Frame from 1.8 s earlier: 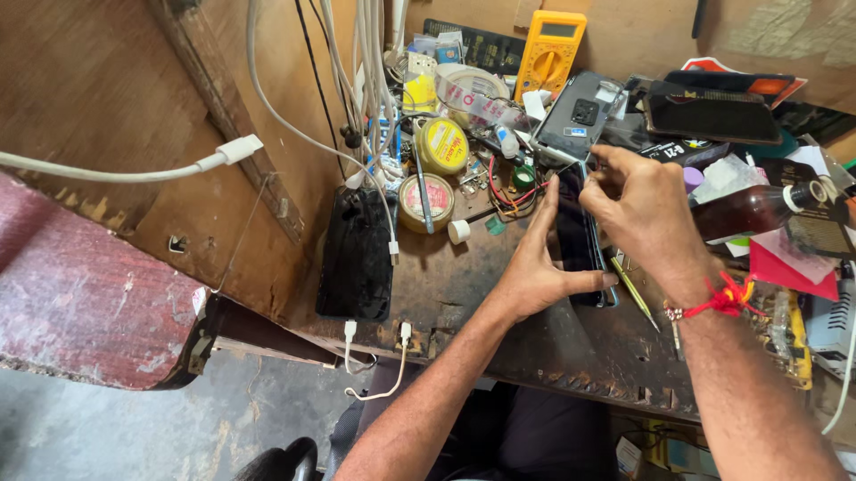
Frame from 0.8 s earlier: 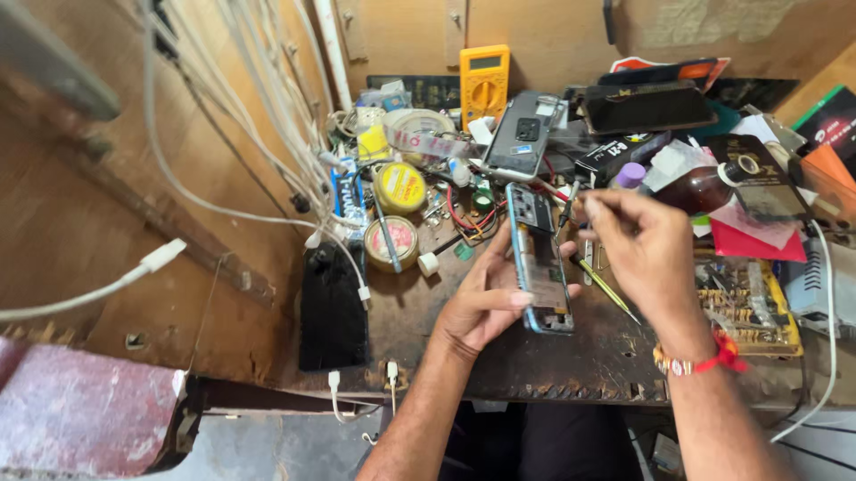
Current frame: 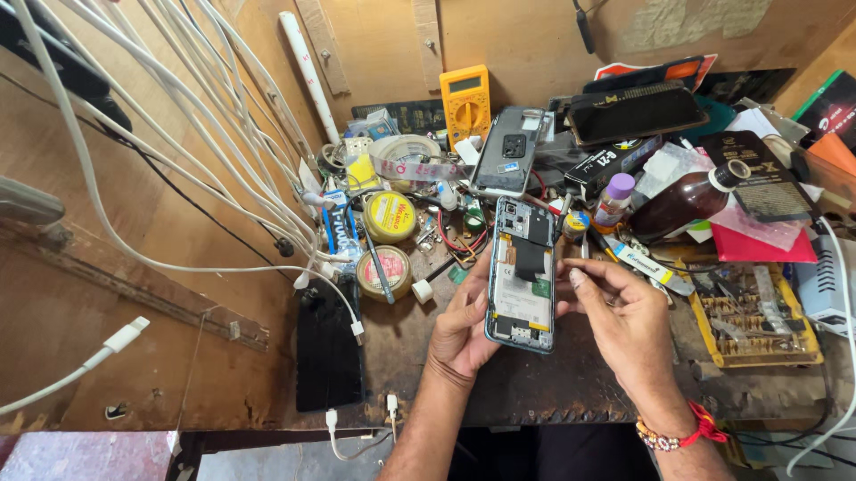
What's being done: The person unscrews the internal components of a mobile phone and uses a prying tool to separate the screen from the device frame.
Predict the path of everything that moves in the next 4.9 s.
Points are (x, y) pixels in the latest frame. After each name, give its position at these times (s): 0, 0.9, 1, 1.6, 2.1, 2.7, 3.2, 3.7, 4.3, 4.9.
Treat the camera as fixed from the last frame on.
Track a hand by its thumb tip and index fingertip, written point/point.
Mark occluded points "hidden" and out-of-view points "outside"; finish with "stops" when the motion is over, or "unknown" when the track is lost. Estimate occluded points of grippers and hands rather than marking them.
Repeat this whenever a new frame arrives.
left hand: (482, 303)/(510, 236) (501, 287)/(502, 239) (503, 285)/(502, 239) (506, 291)/(496, 242) (538, 273)/(513, 229) (544, 275)/(518, 235) (536, 282)/(510, 221) (544, 311)/(514, 203) (539, 305)/(510, 199) (535, 310)/(517, 206)
right hand: (578, 279)/(567, 263) (572, 311)/(564, 288) (570, 312)/(564, 289) (569, 310)/(561, 289) (566, 312)/(561, 293) (545, 321)/(547, 297) (553, 297)/(549, 276) (559, 258)/(544, 228) (556, 261)/(542, 237) (557, 266)/(536, 215)

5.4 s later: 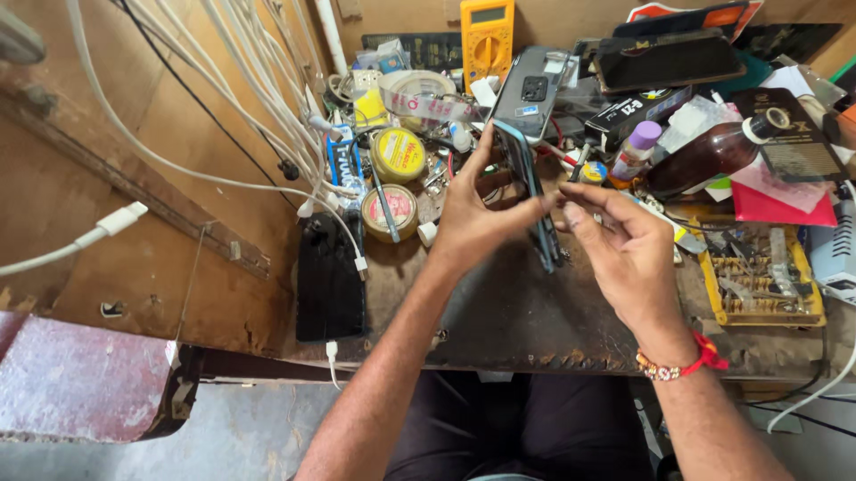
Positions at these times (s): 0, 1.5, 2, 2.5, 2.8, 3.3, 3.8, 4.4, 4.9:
blue smartphone with exposed internals: (528, 194) (526, 209) (517, 207) (513, 216) (514, 216) (510, 216) (506, 217) (520, 217) (520, 218)
left hand: (545, 203)/(491, 123) (505, 233)/(526, 171) (527, 214)/(507, 179) (533, 229)/(510, 194) (537, 236)/(483, 186) (533, 245)/(482, 184) (524, 251)/(480, 184) (555, 255)/(491, 178) (551, 258)/(490, 178)
right hand: (573, 212)/(568, 186) (590, 247)/(563, 231) (562, 265)/(566, 237) (559, 270)/(567, 224) (559, 268)/(575, 224) (549, 277)/(560, 235) (544, 277)/(561, 235) (546, 227)/(545, 210) (538, 219)/(539, 205)

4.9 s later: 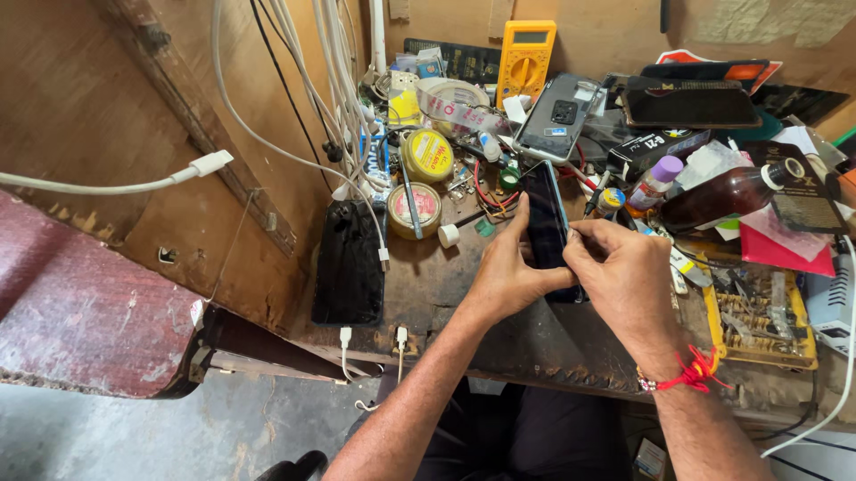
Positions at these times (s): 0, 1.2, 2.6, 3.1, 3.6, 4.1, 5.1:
blue smartphone with exposed internals: (550, 232) (543, 232) (556, 233) (561, 222) (577, 211) (582, 214) (586, 220)
left hand: (575, 274)/(522, 192) (569, 275)/(509, 195) (584, 281)/(558, 210) (587, 278)/(535, 175) (582, 278)/(547, 168) (578, 278)/(555, 170) (575, 275)/(564, 176)
right hand: (570, 235)/(571, 222) (562, 231)/(565, 217) (566, 175)/(562, 151) (590, 162)/(587, 145) (618, 170)/(613, 159) (627, 186)/(620, 166) (621, 191)/(611, 163)

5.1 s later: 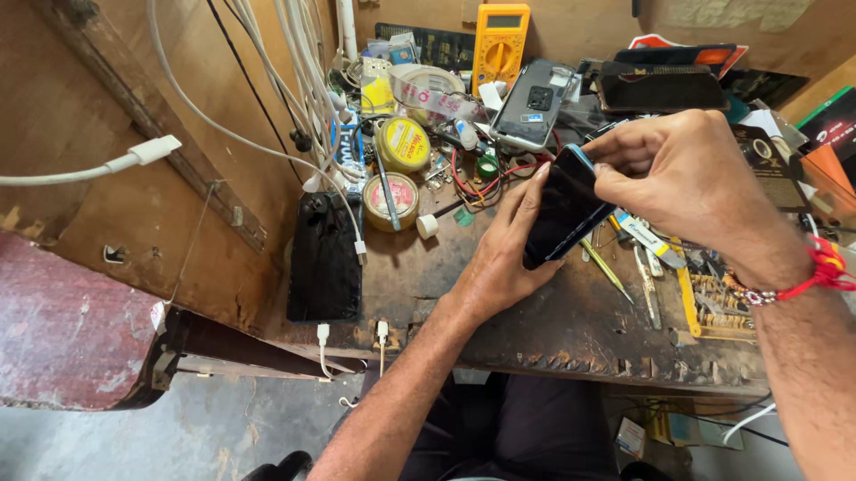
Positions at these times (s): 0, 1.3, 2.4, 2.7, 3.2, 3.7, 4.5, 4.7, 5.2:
blue smartphone with exposed internals: (566, 207) (565, 203) (526, 213) (526, 215) (528, 217) (530, 218) (522, 226) stops
left hand: (556, 263)/(544, 163) (559, 265)/(543, 157) (485, 180)/(546, 188) (492, 179)/(548, 190) (496, 178)/(540, 185) (497, 182)/(540, 186) (491, 184)/(534, 189) stops
right hand: (600, 177)/(590, 149) (586, 142)/(572, 135) (606, 230)/(596, 221) (598, 220)/(590, 210) (581, 168)/(579, 154) (564, 155)/(569, 148) (560, 164)/(558, 169) (567, 157)/(559, 163) (586, 157)/(583, 150)

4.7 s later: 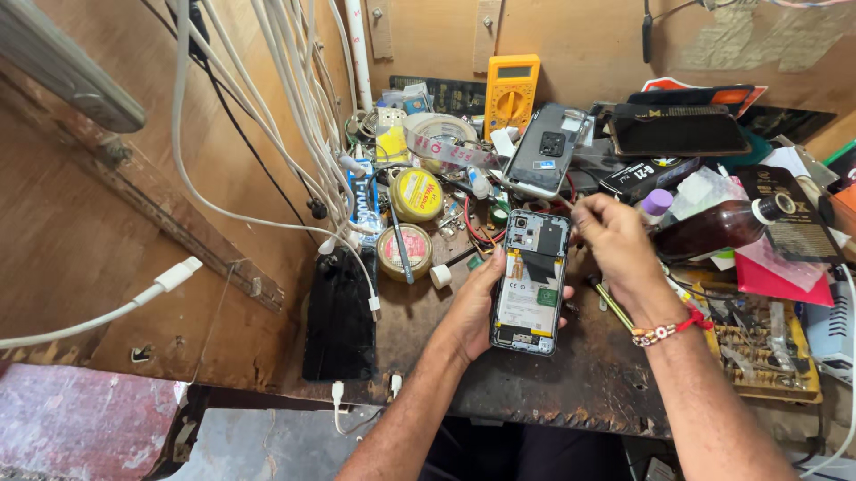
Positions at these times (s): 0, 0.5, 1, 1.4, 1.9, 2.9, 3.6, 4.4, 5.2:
right hand: (574, 210)/(567, 214) (592, 213)/(589, 205) (609, 208)/(602, 236) (549, 231)/(559, 217) (566, 214)/(574, 213) (560, 225)/(567, 213) (572, 220)/(572, 215) (630, 243)/(633, 234) (602, 210)/(593, 231)

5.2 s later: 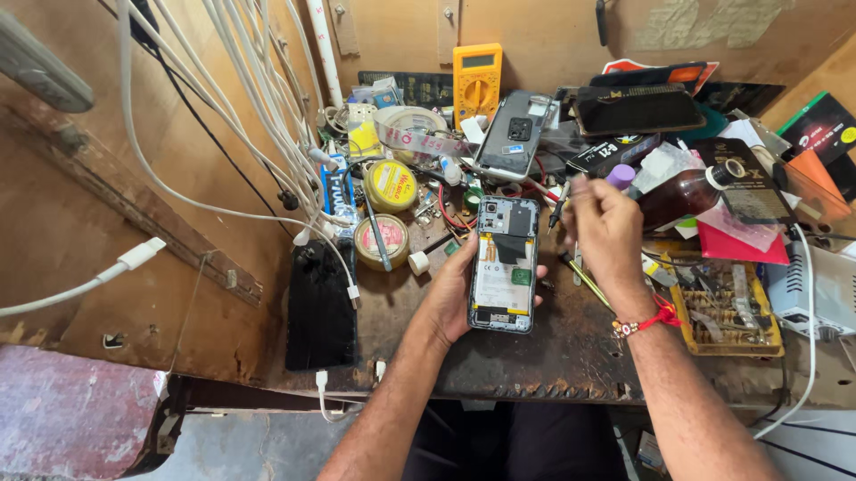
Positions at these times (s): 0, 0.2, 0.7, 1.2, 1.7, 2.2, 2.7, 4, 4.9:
blue smartphone with exposed internals: (504, 265) (508, 267) (508, 267) (505, 265) (510, 279) (509, 280) (509, 280) (517, 279) (514, 286)
yellow precision screwdriver: (591, 285) (591, 285) (591, 285) (590, 279) (578, 198) (535, 194) (531, 195) (528, 205) (524, 209)
left hand: (472, 226)/(522, 233) (477, 229)/(524, 233) (477, 229)/(527, 232) (475, 224)/(526, 231) (484, 230)/(535, 238) (483, 231)/(531, 237) stops
right hand: (572, 185)/(565, 207) (524, 215)/(528, 196) (620, 169)/(597, 197) (583, 280)/(598, 273) (578, 199)/(612, 154) (537, 192)/(564, 159) (527, 200)/(547, 165) (518, 208)/(536, 162) (526, 193)/(531, 155)

